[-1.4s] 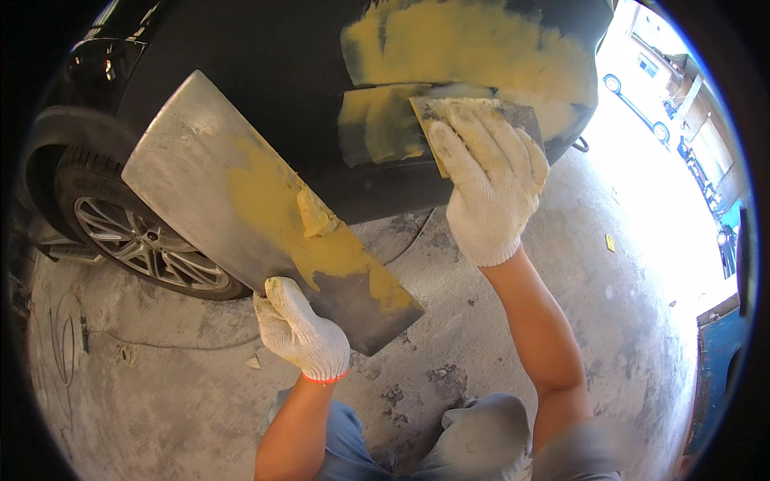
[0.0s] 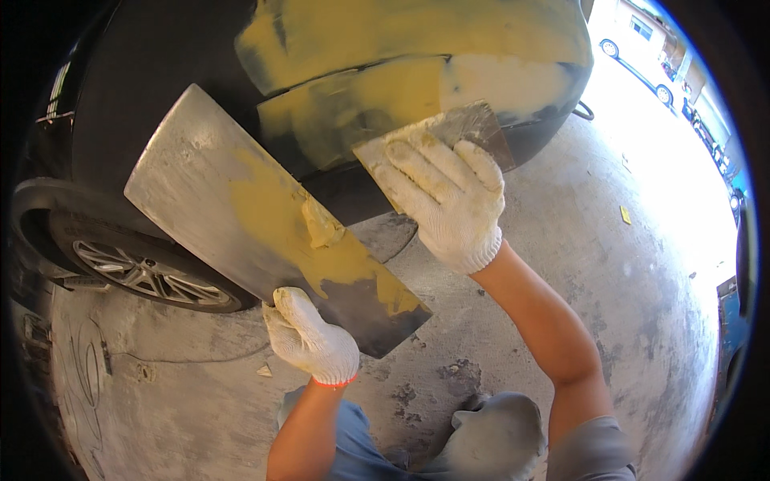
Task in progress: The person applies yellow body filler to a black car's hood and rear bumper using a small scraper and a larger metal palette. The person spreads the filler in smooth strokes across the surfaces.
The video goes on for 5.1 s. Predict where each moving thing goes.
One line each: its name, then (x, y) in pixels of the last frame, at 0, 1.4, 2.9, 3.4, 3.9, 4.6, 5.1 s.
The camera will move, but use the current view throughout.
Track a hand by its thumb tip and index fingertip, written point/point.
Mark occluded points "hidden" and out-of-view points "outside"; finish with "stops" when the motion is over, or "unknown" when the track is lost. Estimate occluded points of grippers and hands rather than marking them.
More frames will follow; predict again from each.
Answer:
large metal filler palette: (271, 226) (313, 225) (343, 221) (343, 227) (358, 223) (371, 223) (380, 220)
small metal scraper: (436, 150) (520, 98) (504, 137) (551, 99) (523, 136) (537, 120) (562, 85)
left hand: (277, 289)/(289, 288) (319, 287)/(331, 288) (348, 280)/(345, 282) (348, 289)/(345, 283) (364, 279)/(358, 278) (378, 280)/(383, 291) (386, 279)/(389, 290)
right hand: (403, 188)/(386, 165) (483, 120)/(480, 99) (474, 170)/(465, 137) (529, 117)/(522, 97) (500, 165)/(489, 134) (515, 144)/(508, 112) (545, 104)/(543, 83)

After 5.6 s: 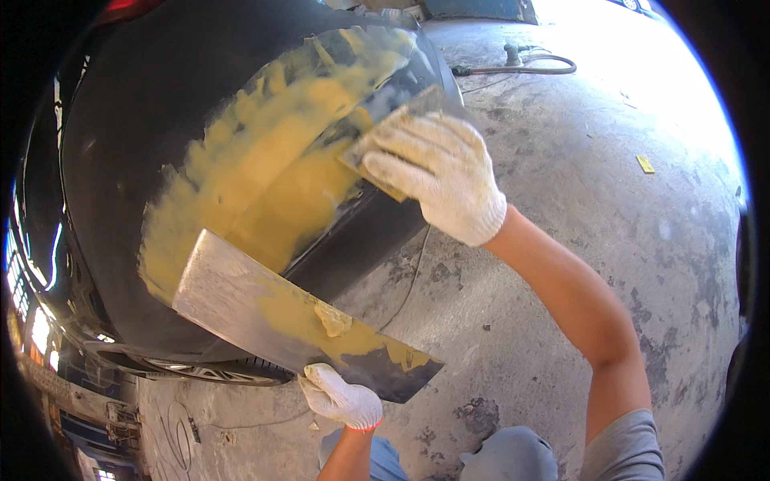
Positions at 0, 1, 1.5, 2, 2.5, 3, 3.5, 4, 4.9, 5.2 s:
large metal filler palette: (301, 320) (298, 260) (256, 254) (176, 307) (183, 313) (182, 312) (192, 309) (195, 319) (218, 278) (187, 301)
small metal scraper: (403, 142) (429, 291) (385, 281) (431, 99) (415, 94) (426, 113) (349, 170) (419, 100) (420, 236) (443, 121)
left hand: (305, 365)/(324, 367) (306, 317)/(325, 308) (274, 326)/(304, 322) (166, 353)/(200, 351) (169, 358)/(200, 352) (166, 358)/(201, 354) (175, 354)/(207, 348) (180, 358)/(208, 352) (184, 308)/(216, 296) (158, 332)/(178, 315)
right hand: (398, 177)/(372, 163) (434, 304)/(417, 261) (379, 353)/(336, 325) (436, 119)/(433, 99) (419, 117)/(414, 93) (423, 126)/(419, 101) (380, 171)/(358, 142) (427, 121)/(425, 101) (428, 246)/(408, 223) (448, 134)/(447, 112)

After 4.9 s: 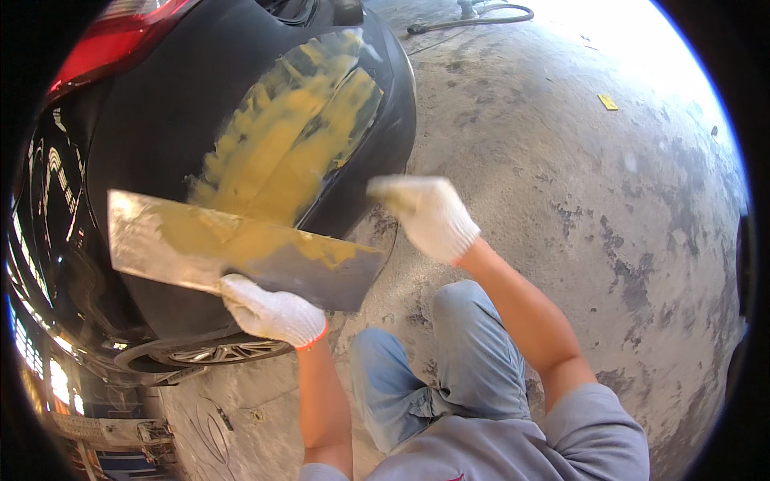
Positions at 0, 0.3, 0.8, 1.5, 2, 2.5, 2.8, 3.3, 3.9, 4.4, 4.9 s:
large metal filler palette: (238, 251) (216, 276) (209, 307) (209, 302) (212, 306) (210, 316) (209, 322) (210, 332) (216, 310) (292, 179) (475, 133)
small metal scraper: (385, 190) (393, 95) (339, 195) (395, 141) (342, 120) (370, 119) (343, 213) (348, 203) (390, 225) (457, 203) (562, 78)
left hand: (218, 278)/(237, 267) (200, 304)/(209, 291) (195, 335)/(200, 325) (194, 331)/(209, 315) (199, 338)/(211, 323) (198, 346)/(212, 331) (198, 353)/(211, 338) (196, 359)/(206, 345) (206, 340)/(221, 327) (320, 236)/(333, 238) (466, 177)/(476, 188)
right hand: (393, 197)/(375, 182) (399, 105)/(395, 87) (332, 207)/(324, 186) (390, 157)/(387, 140) (353, 121)/(336, 100) (371, 137)/(368, 117) (345, 220)/(330, 204) (363, 184)/(361, 177) (406, 213)/(407, 196) (469, 186)/(480, 161) (587, 70)/(586, 57)

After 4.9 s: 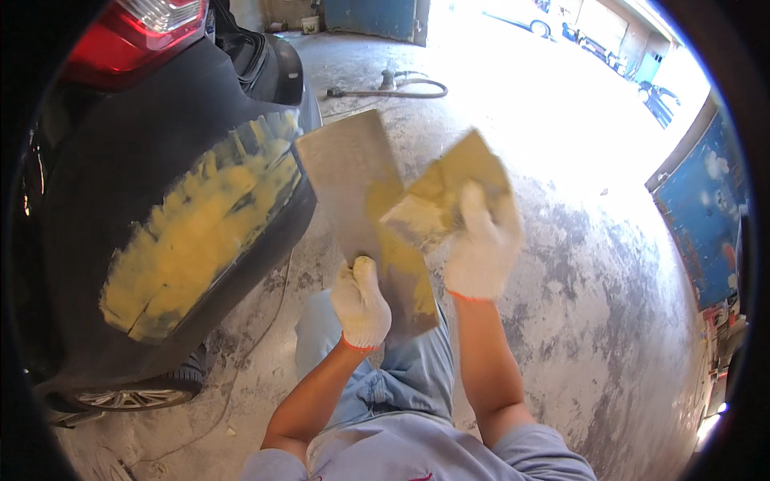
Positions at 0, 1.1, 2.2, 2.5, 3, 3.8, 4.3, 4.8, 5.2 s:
large metal filler palette: (371, 222) (233, 173) (248, 263) (244, 258) (245, 251) (252, 243) (255, 240) (249, 250) (256, 205)
small metal scraper: (448, 192) (401, 138) (307, 136) (312, 152) (310, 148) (312, 129) (311, 146) (300, 133) (337, 160)
left hand: (359, 258)/(366, 265) (267, 213)/(268, 222) (285, 286)/(292, 287) (279, 281)/(290, 283) (279, 271)/(283, 277) (286, 264)/(295, 270) (287, 260)/(302, 267) (290, 267)/(298, 276) (292, 226)/(297, 243)
right hand: (468, 189)/(472, 174) (404, 132)/(396, 128) (309, 160)/(295, 148) (315, 175)/(299, 165) (311, 170)/(297, 161) (311, 155)/(302, 143) (313, 171)/(303, 160) (302, 160)/(295, 148) (355, 182)/(342, 165)

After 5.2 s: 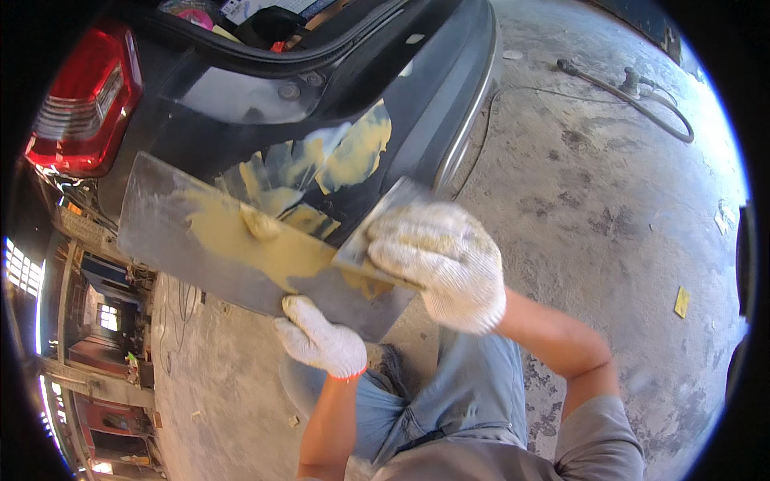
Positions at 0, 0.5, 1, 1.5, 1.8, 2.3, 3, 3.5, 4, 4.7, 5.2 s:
large metal filler palette: (262, 250) (216, 272) (225, 279) (248, 257) (217, 277) (227, 285) (208, 281) (211, 289) (218, 262) (195, 285) (205, 277)
small metal scraper: (387, 231) (417, 117) (404, 161) (362, 280) (419, 125) (422, 149) (408, 130) (383, 145) (357, 257) (332, 139) (324, 148)
left hand: (281, 296)/(299, 302) (222, 309)/(253, 307) (232, 315)/(258, 314) (256, 297)/(285, 298) (216, 309)/(237, 295) (234, 321)/(241, 307) (211, 316)/(236, 307) (222, 324)/(246, 323) (243, 304)/(260, 297) (208, 318)/(230, 316) (217, 311)/(239, 311)
right hand: (402, 273)/(378, 249) (427, 132)/(410, 112) (394, 198)/(378, 180) (396, 310)/(368, 285) (431, 138)/(412, 119) (417, 186)/(401, 169) (415, 149)/(402, 123) (384, 174)/(361, 147) (366, 304)/(327, 286) (342, 164)/(314, 144) (328, 167)/(301, 152)

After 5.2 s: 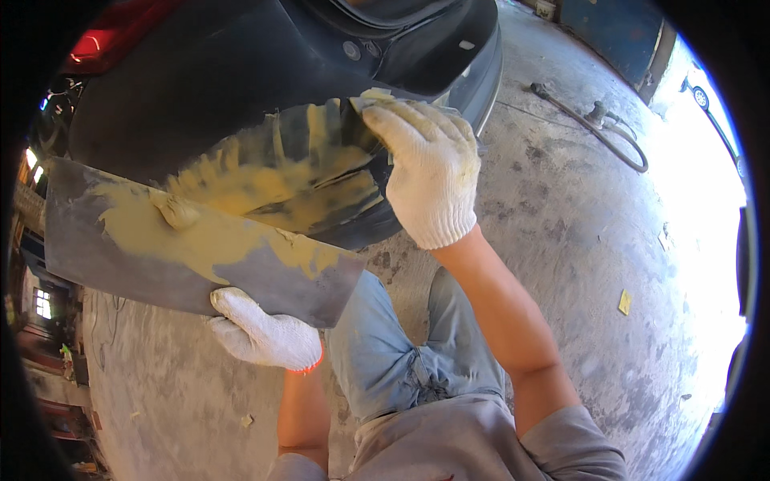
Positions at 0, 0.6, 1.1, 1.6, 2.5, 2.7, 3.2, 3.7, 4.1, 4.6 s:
large metal filler palette: (200, 245) (215, 244) (216, 241) (219, 237) (222, 237) (223, 242) (226, 241) (229, 241) (219, 248) (211, 264)
small metal scraper: (397, 117) (409, 130) (415, 129) (423, 136) (424, 166) (438, 116) (427, 169) (434, 119) (412, 146) (406, 188)
left hand: (216, 290)/(240, 291) (228, 288)/(253, 293) (230, 282)/(254, 289) (236, 282)/(247, 276) (233, 271)/(249, 268) (234, 276)/(233, 268) (236, 279)/(249, 276) (236, 280)/(262, 285) (228, 287)/(257, 296) (222, 300)/(243, 299)
right hand: (394, 137)/(371, 114) (402, 150)/(382, 124) (403, 143)/(385, 123) (417, 153)/(403, 132) (416, 174)/(400, 146) (434, 150)/(425, 120) (420, 173)/(404, 146) (435, 150)/(427, 120) (414, 166)/(398, 140) (400, 203)/(389, 183)

